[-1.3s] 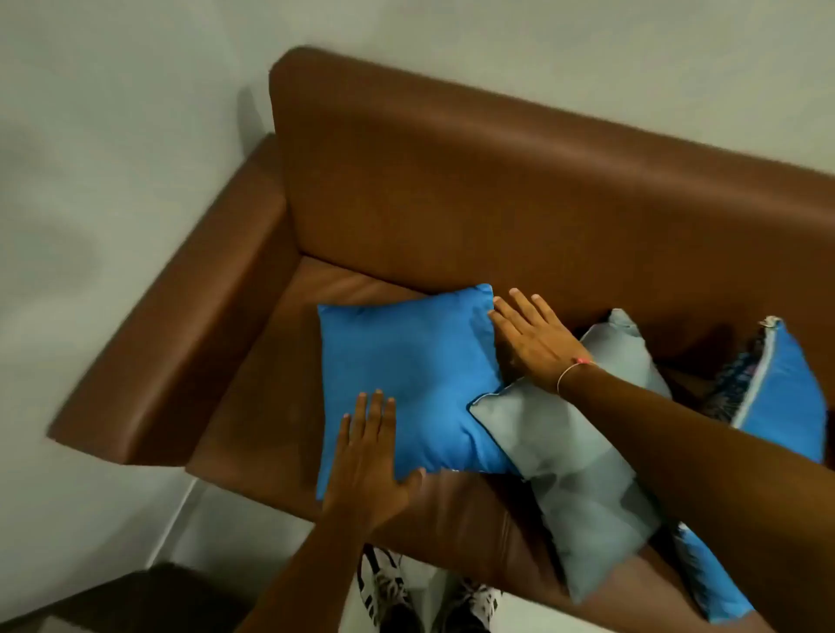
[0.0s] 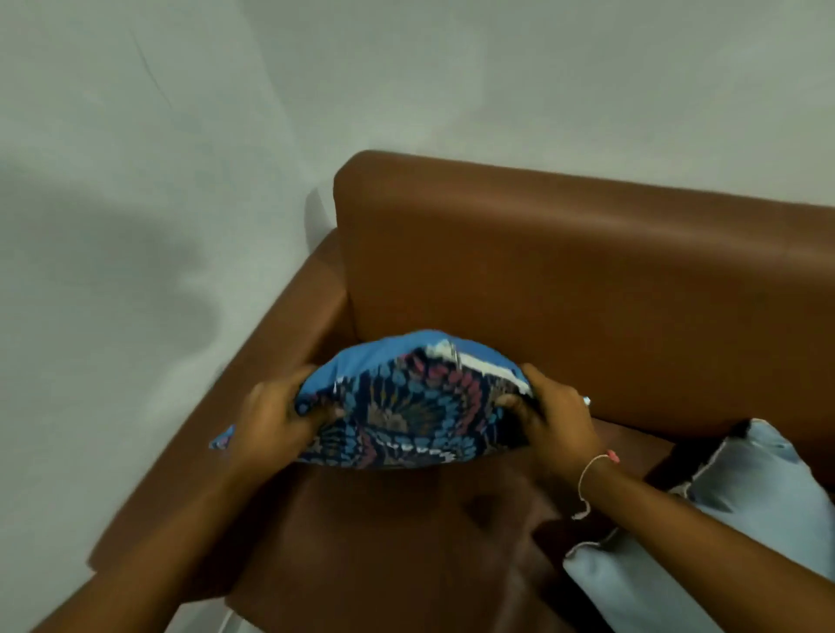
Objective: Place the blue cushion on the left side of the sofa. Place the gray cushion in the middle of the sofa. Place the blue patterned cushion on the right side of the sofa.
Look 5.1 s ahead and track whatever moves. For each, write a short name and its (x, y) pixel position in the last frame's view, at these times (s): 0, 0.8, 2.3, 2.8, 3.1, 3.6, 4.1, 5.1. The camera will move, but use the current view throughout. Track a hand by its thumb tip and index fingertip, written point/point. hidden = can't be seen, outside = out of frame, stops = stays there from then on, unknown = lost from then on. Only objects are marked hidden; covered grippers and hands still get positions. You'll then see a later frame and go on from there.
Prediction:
blue patterned cushion: (411, 402) (405, 311) (355, 306) stops
gray and cream floral cushion: (731, 535) (731, 535) hidden (786, 556) (732, 397) (694, 400) (714, 403) (714, 403)
left hand: (337, 405)/(329, 384) (344, 265)/(342, 253) unknown
right hand: (497, 392)/(510, 392) (459, 274)/(482, 286) unknown

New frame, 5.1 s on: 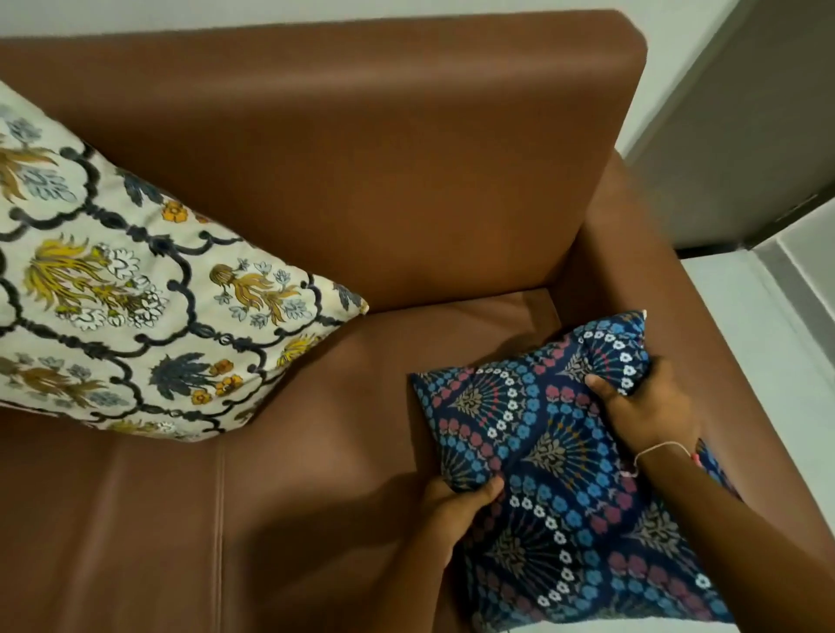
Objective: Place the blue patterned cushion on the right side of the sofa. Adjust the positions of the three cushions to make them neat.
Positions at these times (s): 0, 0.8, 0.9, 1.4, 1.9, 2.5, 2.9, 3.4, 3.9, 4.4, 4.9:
gray and cream floral cushion: (124, 294) (124, 294) (124, 294) (124, 294) (124, 294) (124, 294) (124, 294) (124, 294) (127, 274) (145, 287) (110, 290)
blue patterned cushion: (568, 476) (478, 215) (459, 214) (447, 226) (225, 215) stops
left hand: (509, 478)/(490, 481) (466, 323)/(413, 318) (452, 317)/(406, 310) (413, 337)/(393, 335) outside outside outside outside (76, 330)/outside (83, 340)/outside (396, 288)/(321, 162)
right hand: (587, 372)/(643, 377) (548, 149)/(589, 111) (533, 155)/(568, 119) (513, 179)/(576, 86) outside outside outside (53, 260)/(131, 122) (242, 294)/(257, 247) (243, 318)/(267, 235) (508, 204)/(586, 120)

